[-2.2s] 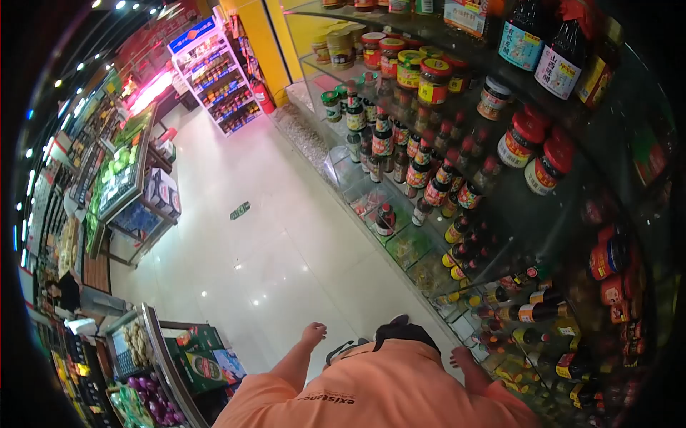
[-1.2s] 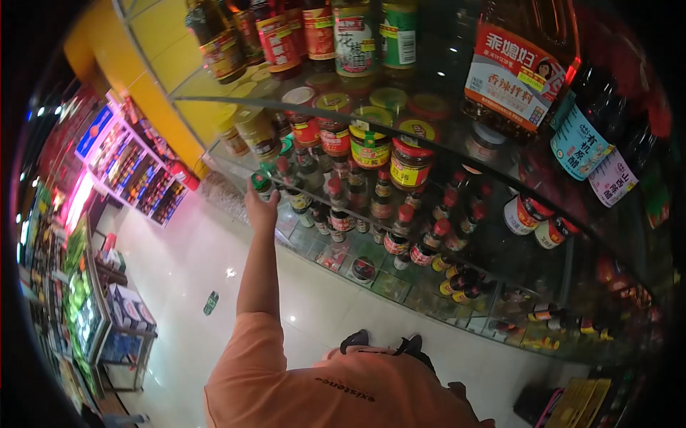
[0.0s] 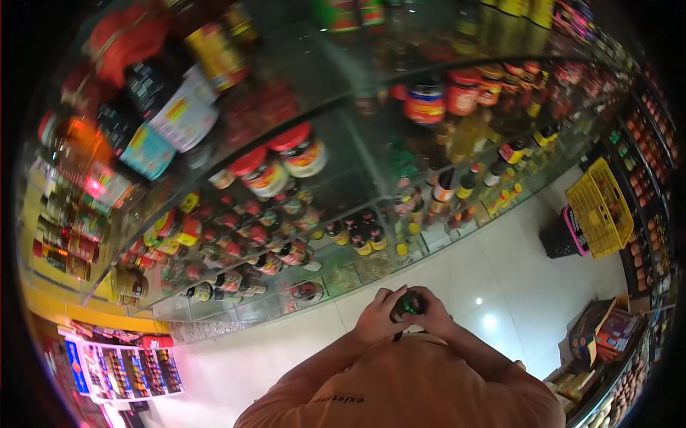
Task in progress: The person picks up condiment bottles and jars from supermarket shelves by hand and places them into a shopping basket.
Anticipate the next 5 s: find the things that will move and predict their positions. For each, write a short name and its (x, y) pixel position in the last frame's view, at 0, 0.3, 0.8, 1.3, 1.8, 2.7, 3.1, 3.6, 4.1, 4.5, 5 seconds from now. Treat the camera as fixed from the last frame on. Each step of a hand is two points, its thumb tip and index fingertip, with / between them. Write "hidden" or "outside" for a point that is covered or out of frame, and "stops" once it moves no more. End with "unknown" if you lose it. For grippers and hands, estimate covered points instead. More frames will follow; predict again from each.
green-lidded glass jar: (407, 306) (469, 290) (533, 278) (564, 251) (573, 209) (620, 206) (608, 211) (596, 215) hidden hidden hidden
left hand: (409, 322)/(403, 288) (475, 310)/(471, 289) (543, 287)/(541, 266) (570, 245)/(570, 236) (579, 197)/(577, 192) (542, 218)/(536, 223) (558, 196)/(555, 196) (569, 232)/(564, 235) (582, 249)/(578, 254) (585, 234)/(579, 238) (567, 287)/(563, 293)
right hand: (405, 315)/(408, 291) (502, 286)/(498, 265) (567, 283)/(562, 268) (588, 245)/(589, 237) (597, 200)/(596, 197) (626, 203)/(630, 205) (613, 205)/(617, 205) (602, 210)/(604, 210) (594, 207)/(594, 208) (593, 211)/(592, 211) (603, 198)/(601, 200)

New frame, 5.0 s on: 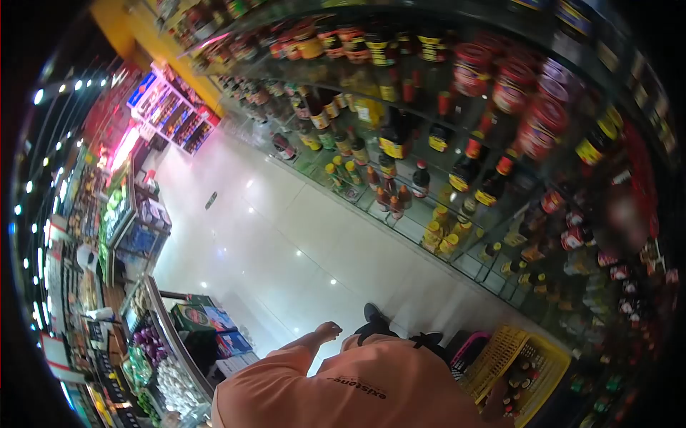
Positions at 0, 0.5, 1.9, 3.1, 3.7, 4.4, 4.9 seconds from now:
dark sauce bottle with red-and-white label: hidden hidden hidden hidden (241, 102) (231, 129) (223, 138)
left hand: (343, 330)/(340, 330) (311, 309)/(312, 311) (254, 272)/(257, 276) (217, 202)/(220, 205) (193, 191)/(195, 193) (203, 176)/(205, 178) (220, 137)/(224, 143)
right hand: (504, 376)/(503, 378) (449, 321)/(452, 317) (329, 208)/(333, 209) (243, 135)/(246, 133) (237, 106)/(244, 97) (234, 123)/(239, 121) (228, 131)/(231, 133)

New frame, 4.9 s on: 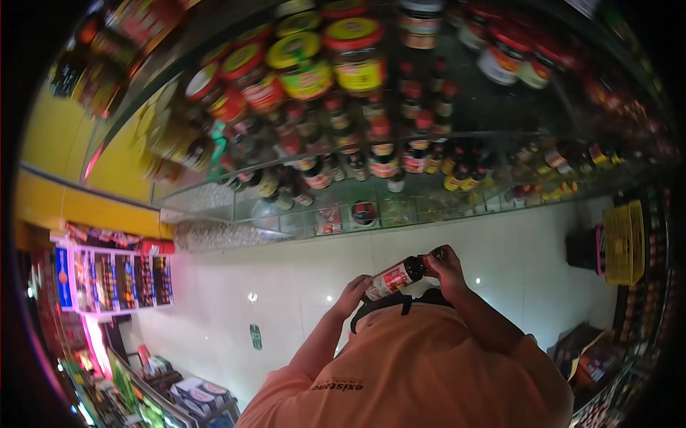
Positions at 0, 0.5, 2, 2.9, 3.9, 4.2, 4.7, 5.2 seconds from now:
dark sauce bottle with red-and-white label: (399, 276) (497, 276) (612, 285) (652, 258) (623, 257) (624, 256) (629, 256) hidden
left hand: (368, 280)/(376, 282) (487, 271)/(487, 276) (583, 216)/(577, 217) (596, 207)/(592, 208) (615, 250)/(614, 249) (619, 251)/(617, 253) (607, 261)/(604, 262) (592, 268)/(588, 266)
right hand: (432, 257)/(433, 255) (547, 270)/(544, 267) (627, 283)/(628, 288) (662, 253)/(662, 258) (632, 255)/(632, 255) (634, 256)/(633, 254) stops

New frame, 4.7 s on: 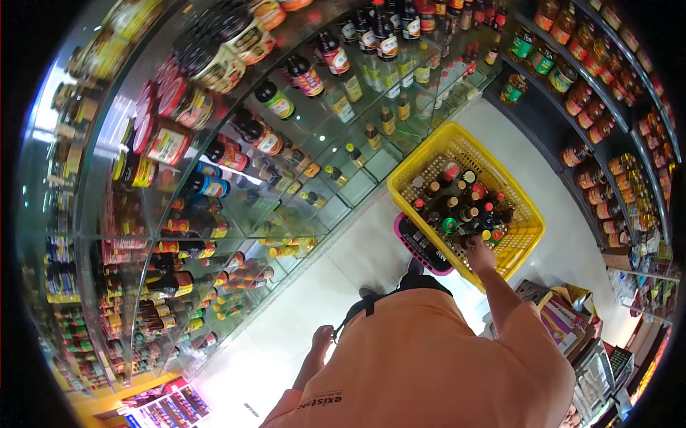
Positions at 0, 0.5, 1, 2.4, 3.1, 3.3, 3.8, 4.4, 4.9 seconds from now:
red-capped dark bottle with bright red label: hidden hidden hidden (492, 200) (517, 207) (464, 234) (353, 297) (334, 336) (449, 366)
left hand: (333, 330)/(335, 329) (317, 342)/(318, 338) (298, 337)/(299, 333) (343, 343)/(343, 344) (354, 287)/(354, 281) (403, 278)/(388, 245) (349, 325)/(344, 300) (327, 352)/(331, 330) (417, 375)/(421, 348)
right hand: (469, 249)/(473, 242) (448, 275)/(457, 260) (443, 280)/(454, 269) (494, 196)/(498, 194) (538, 188)/(544, 193) (510, 203)/(517, 209) (378, 258)/(382, 260) (350, 327)/(350, 316) (472, 366)/(477, 355)

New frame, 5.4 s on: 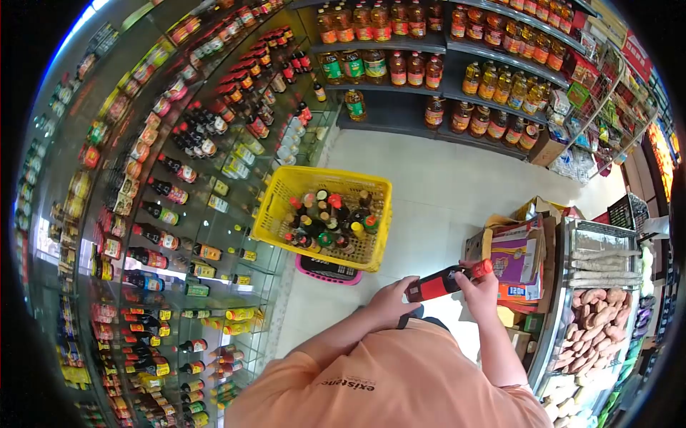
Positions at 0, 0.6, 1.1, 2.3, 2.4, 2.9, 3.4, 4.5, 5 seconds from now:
red-capped dark bottle with bright red label: (444, 282) (493, 228) (498, 156) (391, 73) (376, 70) (322, 56) (304, 63) (291, 72) hidden
left hand: (419, 305)/(416, 277) (390, 208)/(387, 209) (372, 229)/(374, 232) (356, 142)/(355, 147) (353, 155)/(354, 160) (344, 160)/(348, 164) (347, 141)/(349, 144) (351, 121)/(355, 126) (325, 155)/(330, 159)
right hand: (457, 275)/(463, 266) (496, 231)/(501, 221) (499, 155)/(502, 150) (392, 71)/(390, 68) (376, 68)/(375, 65) (323, 46)/(325, 47) (303, 60)/(303, 59) (291, 62)/(286, 62) (347, 94)/(344, 95)

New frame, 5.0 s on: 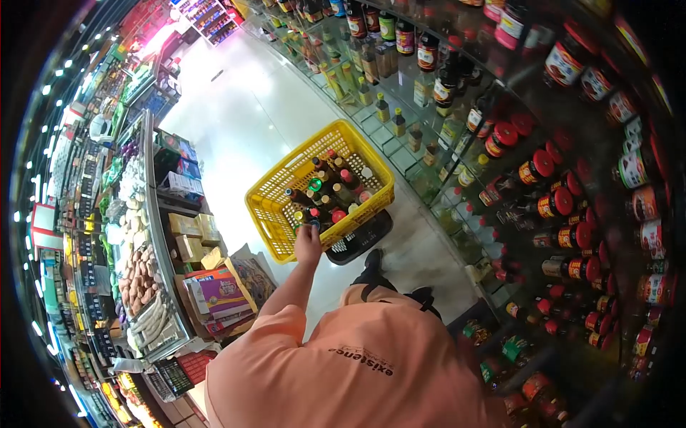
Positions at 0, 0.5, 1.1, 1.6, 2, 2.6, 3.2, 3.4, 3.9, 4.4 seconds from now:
tan-capped vinegar bottle with maroon label: hidden (300, 227) (271, 204) (332, 199) (411, 241) (456, 283) (486, 304) (498, 287) (515, 252) (526, 236)
left hand: (316, 229)/(313, 231) (310, 246)/(310, 238) (268, 200)/(265, 202) (324, 163)/(331, 160) (400, 225)/(411, 216) (450, 259)/(460, 249) (476, 312)/(497, 295) (466, 295)/(476, 275) (346, 303)/(342, 297) (344, 305)/(340, 299)
right hand: (456, 335)/(459, 332) (443, 318)/(443, 318) (401, 256)/(407, 253) (327, 217)/(346, 189) (420, 248)/(409, 229) (462, 295)/(455, 271) (479, 310)/(494, 293) (492, 295)/(506, 285) (512, 255)/(524, 247) (518, 236)/(533, 228)

